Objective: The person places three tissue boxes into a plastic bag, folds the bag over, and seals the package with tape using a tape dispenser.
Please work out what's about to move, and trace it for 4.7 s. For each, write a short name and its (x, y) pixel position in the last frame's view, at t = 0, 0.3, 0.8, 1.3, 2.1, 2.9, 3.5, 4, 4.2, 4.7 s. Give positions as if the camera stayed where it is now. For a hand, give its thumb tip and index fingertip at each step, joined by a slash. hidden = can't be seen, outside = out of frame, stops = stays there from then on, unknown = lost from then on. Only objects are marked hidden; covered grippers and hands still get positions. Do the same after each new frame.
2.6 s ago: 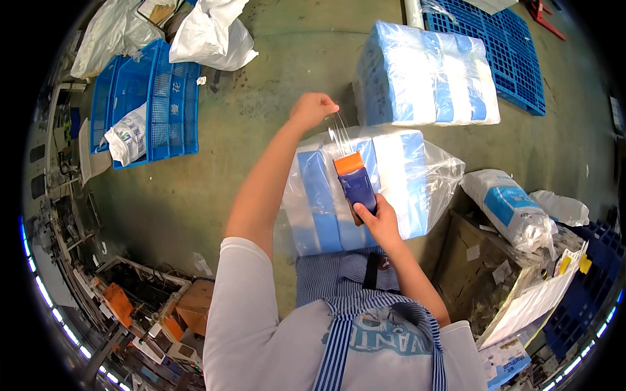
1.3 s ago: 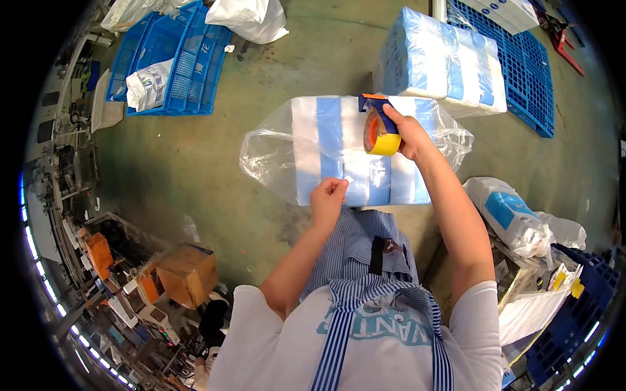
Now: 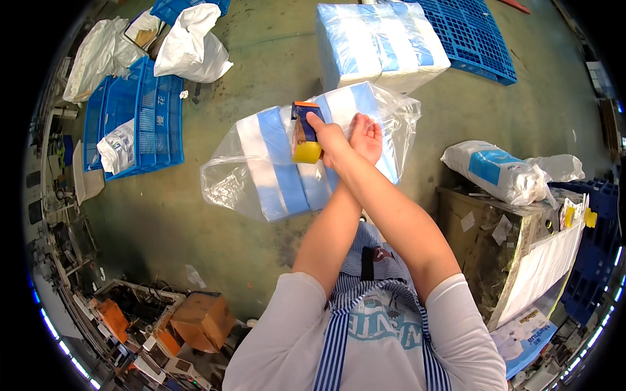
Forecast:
orange and blue tape dispenser: (306, 131) (305, 127) (309, 122) (314, 128) (352, 225) (347, 227) (396, 243) (378, 212) (356, 195) (320, 171)
clear plastic bag of blue and white tissue packs: (313, 152) (316, 152) (314, 150) (315, 151) (316, 147) (316, 148) (316, 148) (316, 148) (316, 148) (296, 144)
left hand: (357, 119)/(359, 117) (376, 154)/(377, 149) (313, 165)/(307, 155) (289, 150)/(282, 148) (285, 137)/(279, 142) (333, 212)/(333, 203) (323, 206)/(322, 195) (175, 206)/(169, 211) (209, 187)/(213, 185) (195, 186)/(193, 180)
right hand: (309, 113)/(305, 126) (308, 109)/(302, 119) (313, 104)/(306, 114) (323, 108)/(315, 121) (358, 236)/(358, 237) (340, 228)/(346, 234) (395, 242)/(400, 247) (384, 223)/(391, 216) (367, 210)/(374, 199) (337, 184)/(346, 168)

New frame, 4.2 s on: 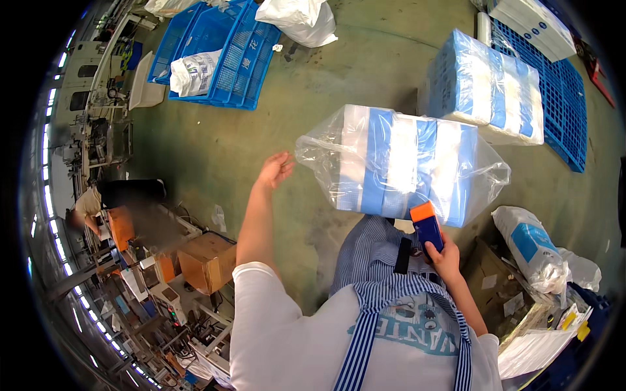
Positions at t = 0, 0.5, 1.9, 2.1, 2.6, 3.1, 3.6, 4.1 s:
orange and blue tape dispenser: (426, 227) (408, 193) (425, 168) (435, 139) (485, 85) stops
clear plastic bag of blue and white tissue packs: (405, 164) (396, 158) (386, 157) (386, 157) (386, 157) (379, 153) (371, 151) (399, 156)
left hand: (286, 153)/(289, 152) (277, 151)/(278, 144) (308, 175)/(300, 181) (358, 163)/(352, 153) (321, 193)/(304, 195) (321, 163)/(318, 170) (332, 171)/(324, 166) (372, 171)/(374, 164)
right hand: (428, 243)/(436, 235) (416, 211)/(428, 199) (435, 187)/(445, 172) (441, 161)/(454, 152) (486, 98)/(501, 87) (362, 172)/(363, 165) (359, 181)/(347, 168) (376, 201)/(371, 196)

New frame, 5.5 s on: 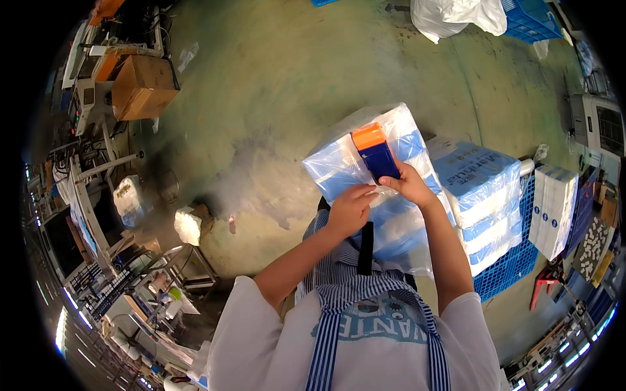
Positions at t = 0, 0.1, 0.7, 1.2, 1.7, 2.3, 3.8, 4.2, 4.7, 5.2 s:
orange and blue tape dispenser: (377, 154) (376, 153) (374, 151) (392, 173) (392, 162) (392, 164) (388, 158) stops
clear plastic bag of blue and white tissue packs: (379, 184) (380, 181) (380, 181) (380, 181) (385, 181) (389, 207) (392, 214) (391, 214) (394, 220) (392, 213)
left hand: (364, 198)/(373, 184) (341, 162)/(344, 149) (367, 116)/(368, 120) (362, 117)/(356, 117) (349, 134)/(349, 132) (426, 294)/(441, 281) (438, 273)/(443, 266) (440, 274)/(441, 268) (424, 286)/(421, 284) (409, 279)/(418, 263)
right hand: (380, 180)/(378, 168) (380, 180)/(378, 169) (378, 180)/(378, 171) (398, 194)/(405, 190) (398, 166)/(405, 172) (393, 161)/(403, 167) (389, 157)/(397, 157) stops

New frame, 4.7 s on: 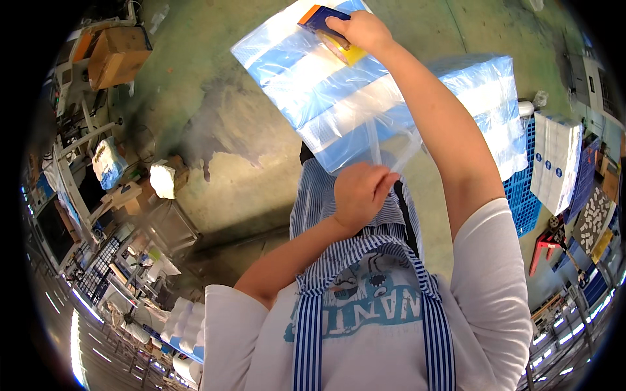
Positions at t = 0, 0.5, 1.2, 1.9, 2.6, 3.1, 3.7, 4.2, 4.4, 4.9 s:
orange and blue tape dispenser: (332, 31) (331, 32) (332, 31) (331, 30) (333, 31) (333, 31) (403, 104) (373, 79) (371, 82) (367, 82)
clear plastic bag of blue and white tissue packs: (335, 84) (336, 84) (333, 83) (327, 70) (326, 72) (325, 72) (323, 67) (338, 64) (336, 67) (332, 65)
left hand: (396, 190)/(390, 187) (378, 189)/(387, 165) (412, 185)/(420, 166) (382, 136)/(384, 121) (366, 125)/(362, 126) (352, 78)/(347, 90) (335, 68)/(332, 85) (338, 68)/(330, 88) (340, 73)/(331, 92) (341, 74)/(337, 90)
right hand: (328, 24)/(348, 35) (326, 24)/(347, 35) (331, 25)/(347, 35) (330, 23)/(347, 33) (331, 23)/(349, 36) (330, 25)/(350, 37) (409, 116)/(416, 126) (363, 96)/(383, 96) (357, 112)/(371, 103) (383, 113)/(377, 100)

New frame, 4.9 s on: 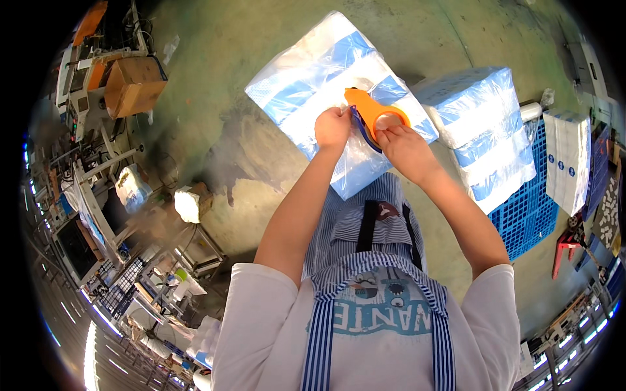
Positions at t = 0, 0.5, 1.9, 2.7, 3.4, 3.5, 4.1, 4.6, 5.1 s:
orange and blue tape dispenser: (374, 117) (377, 114) (443, 215) (421, 186) (430, 237) (435, 230) (422, 198) (366, 166) (344, 133)
left hand: (350, 108)/(347, 124) (352, 110)/(345, 124) (355, 113)/(352, 128) (398, 180)/(412, 169) (384, 172)/(387, 162) (407, 185)/(405, 179) (415, 183)/(422, 167) (353, 126)/(355, 129) (290, 42)/(287, 47)
right hand: (390, 145)/(384, 134) (365, 133)/(383, 127) (442, 233)/(447, 231) (416, 189)/(427, 194) (426, 248)/(433, 251) (426, 244)/(433, 247) (415, 223)/(418, 199) (363, 192)/(375, 173) (342, 150)/(365, 150)

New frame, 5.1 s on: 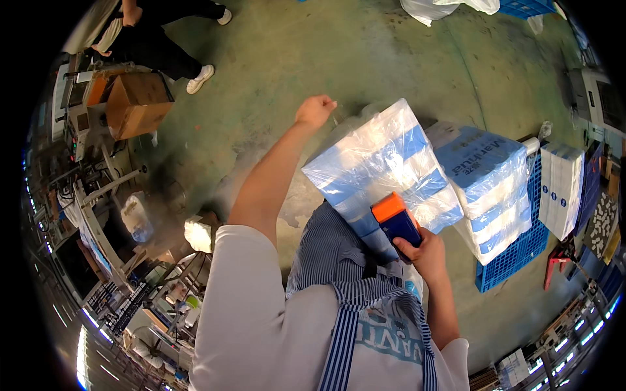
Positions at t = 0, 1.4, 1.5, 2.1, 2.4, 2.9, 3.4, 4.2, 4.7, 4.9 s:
orange and blue tape dispenser: (397, 223) (420, 245) (419, 245) (427, 276) (394, 264) (368, 264) (392, 215) (369, 188) (292, 263) (299, 237)
left hand: (335, 104)/(330, 107) (403, 246)/(414, 236) (400, 243)/(411, 233) (419, 257)/(420, 250) (421, 247)/(417, 243) (399, 251)/(393, 250) (461, 140)/(458, 135) (424, 145)/(413, 129) (425, 147)/(425, 128) (393, 186)/(409, 182)
right hand: (398, 241)/(412, 238) (418, 254)/(425, 254) (418, 252)/(425, 252) (425, 281)/(421, 284) (386, 277)/(390, 270) (354, 274)/(366, 270) (379, 227)/(377, 229) (360, 196)/(357, 203) (287, 266)/(289, 268) (290, 242)/(289, 249)

